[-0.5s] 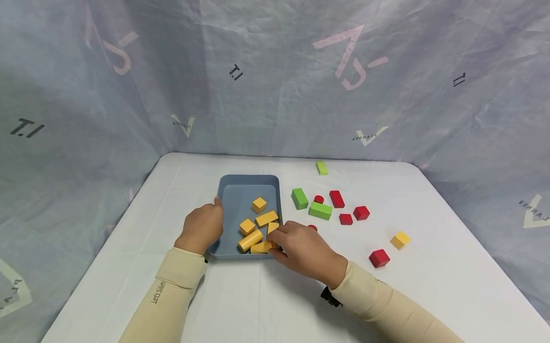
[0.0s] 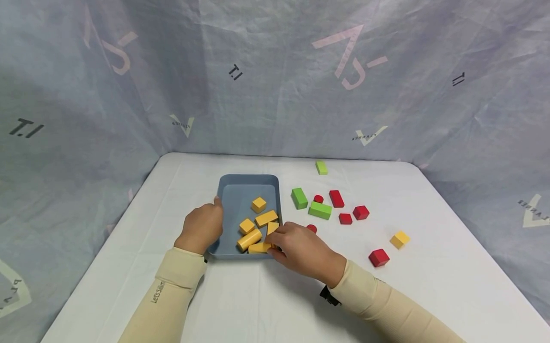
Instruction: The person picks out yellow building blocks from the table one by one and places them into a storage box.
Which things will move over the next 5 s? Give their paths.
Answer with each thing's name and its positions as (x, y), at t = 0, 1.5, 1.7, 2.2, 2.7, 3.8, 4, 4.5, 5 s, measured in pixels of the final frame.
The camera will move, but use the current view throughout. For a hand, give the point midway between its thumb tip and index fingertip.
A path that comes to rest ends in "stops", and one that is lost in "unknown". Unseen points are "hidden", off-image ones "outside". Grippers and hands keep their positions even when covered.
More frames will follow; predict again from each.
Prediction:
right hand: (267, 251) (265, 253) (267, 254) (278, 255) (295, 251) (331, 236) (339, 232) (353, 231) (371, 232)

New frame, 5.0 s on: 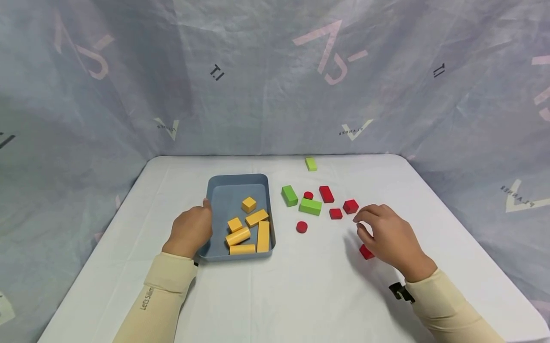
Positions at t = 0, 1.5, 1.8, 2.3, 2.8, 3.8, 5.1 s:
yellow cube block: (387, 231) (387, 231) (387, 231) (387, 231) (393, 227) (390, 227) (391, 217)
right hand: (360, 226) (385, 219) (386, 219) (386, 219) (383, 221) (380, 229) (379, 217)

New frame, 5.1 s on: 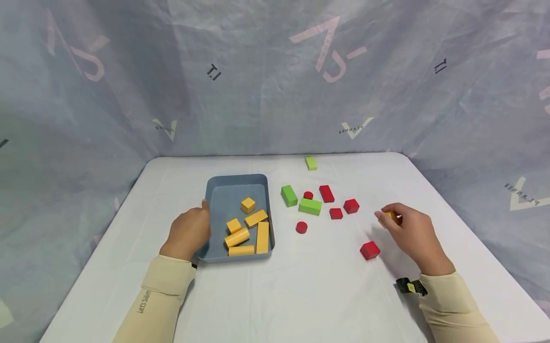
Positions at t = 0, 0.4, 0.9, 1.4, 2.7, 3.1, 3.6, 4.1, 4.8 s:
yellow cube block: (391, 217) (385, 210) (367, 197) (352, 190) (302, 191) (290, 194) (274, 204) (263, 211) (257, 223)
right hand: (380, 216) (372, 209) (365, 198) (351, 191) (304, 194) (291, 199) (275, 209) (264, 216) (257, 226)

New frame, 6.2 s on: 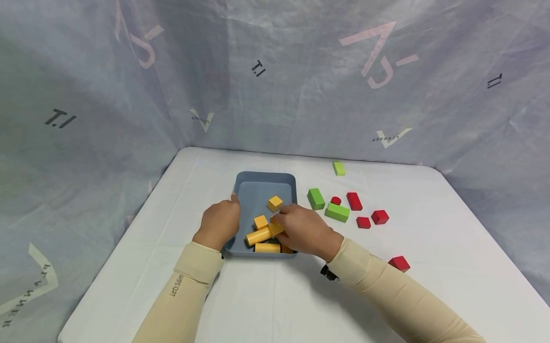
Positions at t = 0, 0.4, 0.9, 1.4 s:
right hand: (277, 232) (277, 236) (282, 233) (298, 236)

